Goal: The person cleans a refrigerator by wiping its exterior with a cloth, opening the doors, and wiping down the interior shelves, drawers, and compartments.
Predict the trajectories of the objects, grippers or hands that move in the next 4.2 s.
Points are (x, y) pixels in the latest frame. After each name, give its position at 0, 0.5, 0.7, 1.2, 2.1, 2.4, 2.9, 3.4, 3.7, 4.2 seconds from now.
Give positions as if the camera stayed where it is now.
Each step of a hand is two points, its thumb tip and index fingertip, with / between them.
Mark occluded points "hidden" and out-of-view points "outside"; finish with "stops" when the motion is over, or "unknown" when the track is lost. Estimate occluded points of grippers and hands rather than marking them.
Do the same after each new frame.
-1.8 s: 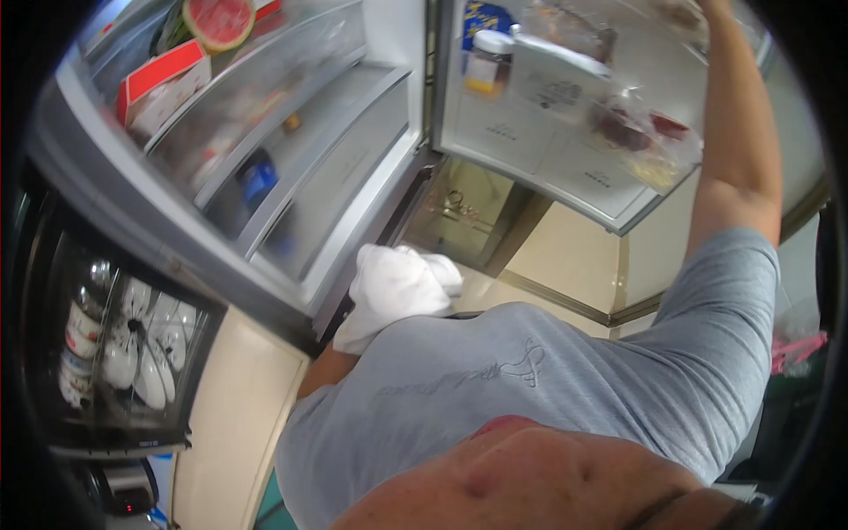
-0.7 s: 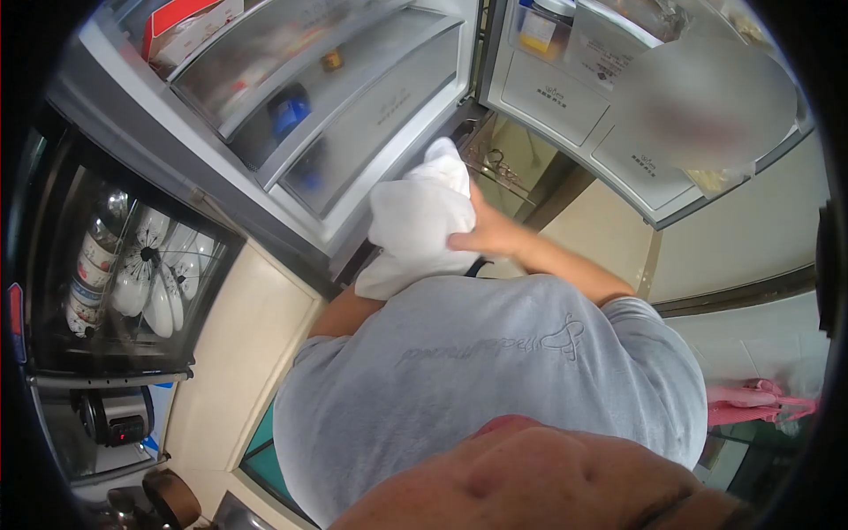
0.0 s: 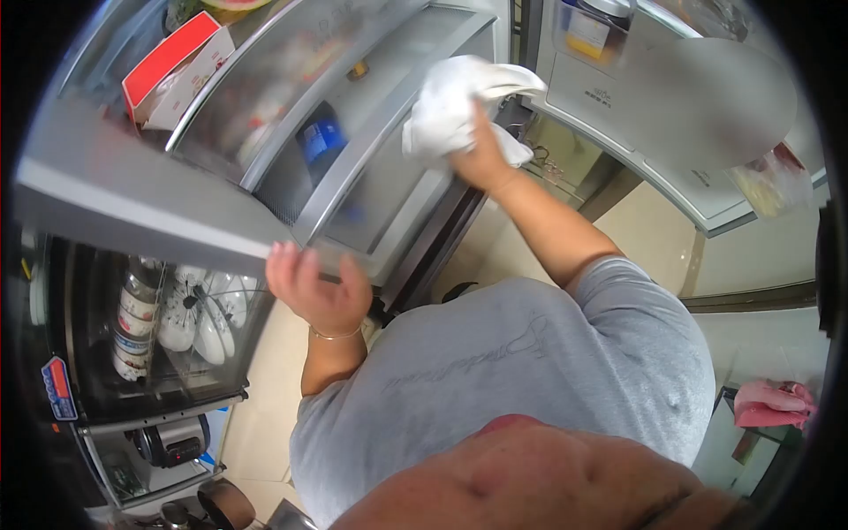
white cloth: (453, 106) (426, 136) (455, 115) (416, 151) (473, 104) (495, 86) (453, 183) (480, 148) (488, 134) (515, 131)
left hand: (323, 258)/(307, 248) (271, 218)/(210, 232) (274, 212)/(185, 271) (272, 218)/(221, 233) (271, 219)/(225, 234) (271, 221)/(224, 238) (272, 218)/(227, 241) (267, 220)/(225, 238) (269, 221)/(226, 239) (265, 228)/(219, 254)
right hand: (443, 148)/(458, 99) (404, 161)/(394, 147) (446, 135)/(439, 116) (421, 151)/(402, 128) (458, 118)/(447, 100) (483, 79)/(486, 66) (454, 207)/(447, 190) (482, 136)/(476, 116) (482, 124)/(482, 104) (526, 126)/(528, 111)

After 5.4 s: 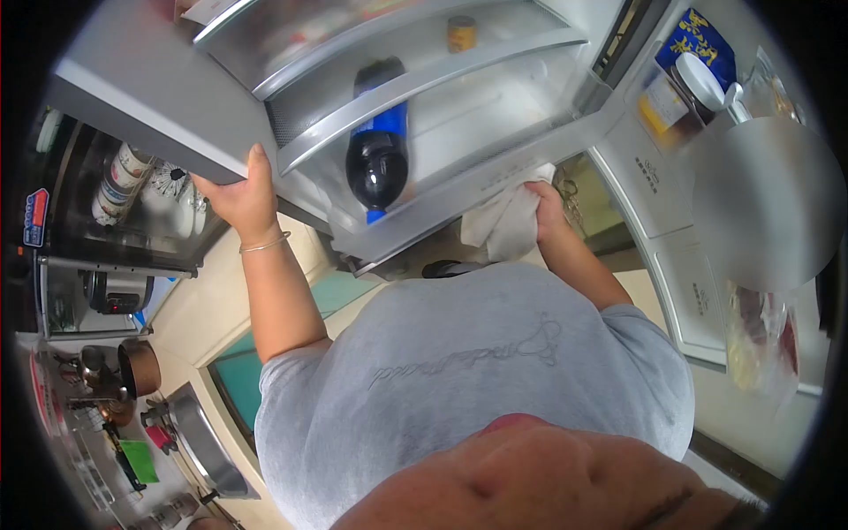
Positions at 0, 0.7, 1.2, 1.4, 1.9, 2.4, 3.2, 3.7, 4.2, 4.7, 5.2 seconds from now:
white cloth: (507, 219) (545, 273) (553, 249) (488, 212) (480, 198) (499, 134) (528, 142) (532, 150) (502, 163) (505, 167) (515, 167)
clear plastic fridge drawer: (464, 166) (448, 215) (448, 215) (448, 215) (535, 171) (527, 155) (531, 154) (516, 165) (521, 159) (519, 158) (512, 166)
left hand: (257, 143)/(202, 139) (258, 154)/(193, 145) (379, 319)/(313, 235) (506, 222)/(488, 105) (516, 137)/(528, 113) (482, 85)/(467, 67) (508, 64)/(506, 50) (531, 103)/(535, 93) (519, 132)/(532, 127) (533, 134)/(545, 131) (540, 143)/(560, 122)
right hand: (527, 182)/(506, 176) (577, 255)/(560, 235) (664, 229)/(615, 161) (518, 183)/(479, 139) (580, 199)/(598, 162) (576, 193)/(610, 170) (574, 182)/(607, 160) (570, 180)/(603, 158) stops

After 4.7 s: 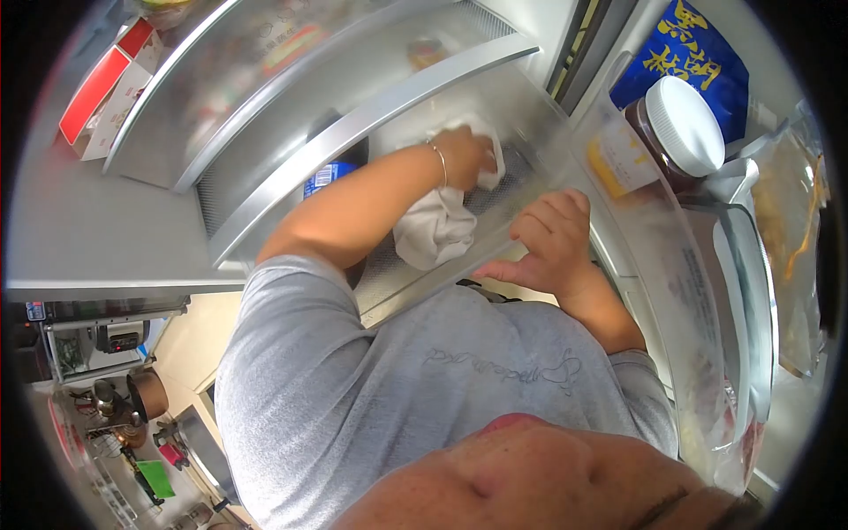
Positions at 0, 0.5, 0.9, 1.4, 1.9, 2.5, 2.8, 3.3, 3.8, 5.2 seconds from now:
white cloth: (440, 219) (453, 215) (439, 211) (378, 286) (313, 308) (343, 275) (332, 279) (336, 272) (394, 271) (350, 227)
clear plastic fridge drawer: (444, 219) (437, 228) (432, 218) (422, 223) (415, 231) (407, 238) (406, 243) (391, 234) (411, 229) (407, 239)
Pepsi bottle: (331, 179) (331, 179) (331, 179) (331, 179) (331, 179) (350, 230) (358, 212) (356, 194) (439, 177) (437, 182)
left hand: (470, 178)/(488, 168) (479, 185)/(506, 154) (414, 259)/(463, 239) (388, 287)/(427, 264) (309, 301)/(324, 251) (333, 305)/(349, 249) (293, 245)/(306, 205) (318, 249)/(317, 218) (385, 278)/(382, 249) (304, 228)/(297, 215)
right hand: (476, 272)/(526, 240) (475, 269)/(522, 238) (472, 267)/(519, 237) (480, 274)/(523, 246) (487, 281)/(531, 255) (482, 282)/(526, 254) (481, 284)/(523, 253) (445, 274)/(484, 242) (485, 280)/(527, 247) (478, 285)/(526, 251)

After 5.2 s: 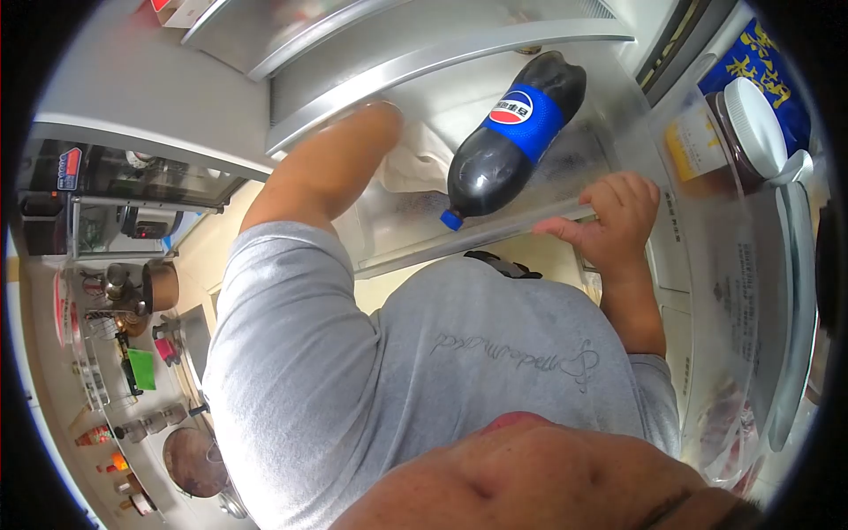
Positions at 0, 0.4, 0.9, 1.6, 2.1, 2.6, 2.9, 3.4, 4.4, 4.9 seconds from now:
white cloth: (413, 159) (404, 175) (404, 175) (404, 175) (404, 175) (407, 169) (425, 174) (443, 208) (399, 182) outside
clear plastic fridge drawer: (470, 179) (465, 174) (474, 172) (462, 178) (444, 191) (444, 191) (438, 183) (444, 191) (437, 188) (440, 176)
left hand: (369, 146)/(364, 133) (435, 124)/(439, 115) (465, 104)/(463, 100) (372, 192)/(379, 181) (257, 275)/(254, 266) (280, 294)/(254, 260) (328, 307)/(309, 270) (335, 292)/(323, 266) (322, 280)/(303, 268) (324, 280)/(304, 276)
right hand: (537, 227)/(591, 208) (536, 229)/(592, 213) (540, 230)/(594, 209) (537, 233)/(588, 210) (519, 212)/(544, 178) (381, 216)/(340, 152) (364, 201)/(344, 153) (371, 239)/(370, 202) (328, 234)/(319, 211) outside

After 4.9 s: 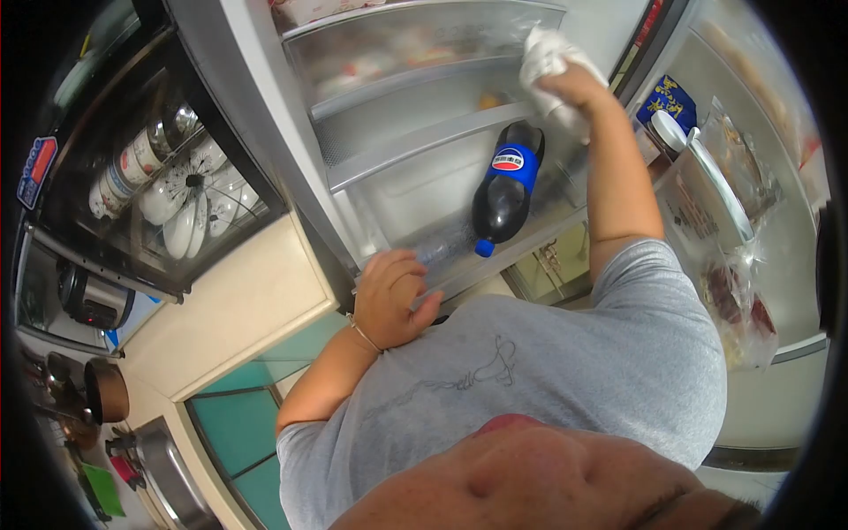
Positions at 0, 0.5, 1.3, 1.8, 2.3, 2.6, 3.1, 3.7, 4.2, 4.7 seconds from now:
white cloth: (556, 73) (377, 147) (478, 114) (418, 226) (426, 207) (425, 193) (390, 131) (392, 135) (404, 138) (395, 133)
clear plastic fridge drawer: (470, 219) (461, 216) (448, 211) (468, 161) stops
dark-edged freezer door: (349, 297) (349, 297) (349, 297) (349, 297) (349, 297) (349, 297) (465, 243) (455, 257) (453, 265) (513, 297)
left hand: (437, 296)/(421, 293) (436, 286)/(420, 287) (426, 264)/(402, 223) (395, 199)/(350, 160) (415, 207)/(385, 170) (473, 214)/(453, 147) (419, 159)/(420, 101) (409, 167)/(419, 115) (430, 168)/(426, 114) (440, 167)/(431, 115)
right hand: (537, 82)/(542, 63) (376, 188)/(363, 133) (492, 119)/(508, 96) (481, 229)/(457, 183) (479, 182)/(455, 167) (482, 185)/(445, 161) (479, 208)/(476, 213) (456, 272)/(463, 253) (421, 303)/(427, 277) (492, 361)/(503, 345)

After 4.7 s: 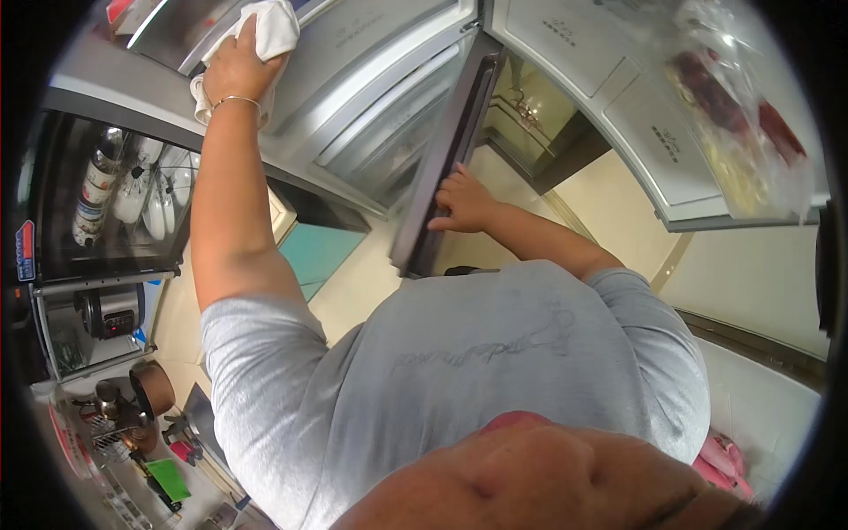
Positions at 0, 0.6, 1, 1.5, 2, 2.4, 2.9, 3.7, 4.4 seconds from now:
white cloth: (258, 46) (258, 53) (444, 156) (542, 159) (484, 61) (494, 131) (476, 78) (483, 78) (477, 66)
dark-edged freezer door: (448, 152) (489, 172) (509, 175) (533, 177) (514, 158) (513, 167) stops
left hand: (282, 52)/(255, 18) (275, 67)/(253, 28) (460, 171)/(444, 123) (551, 177)/(562, 149) (492, 59)/(503, 43) (501, 132)/(526, 110) (484, 73)/(496, 52) (491, 53)/(484, 40) (488, 45)/(487, 35)
right hand: (433, 227)/(447, 207) (491, 235)/(507, 230) (535, 247)/(555, 236) (583, 239)/(583, 234) (557, 238)/(564, 236) (555, 237)/(561, 236) (553, 237)/(559, 238) stops

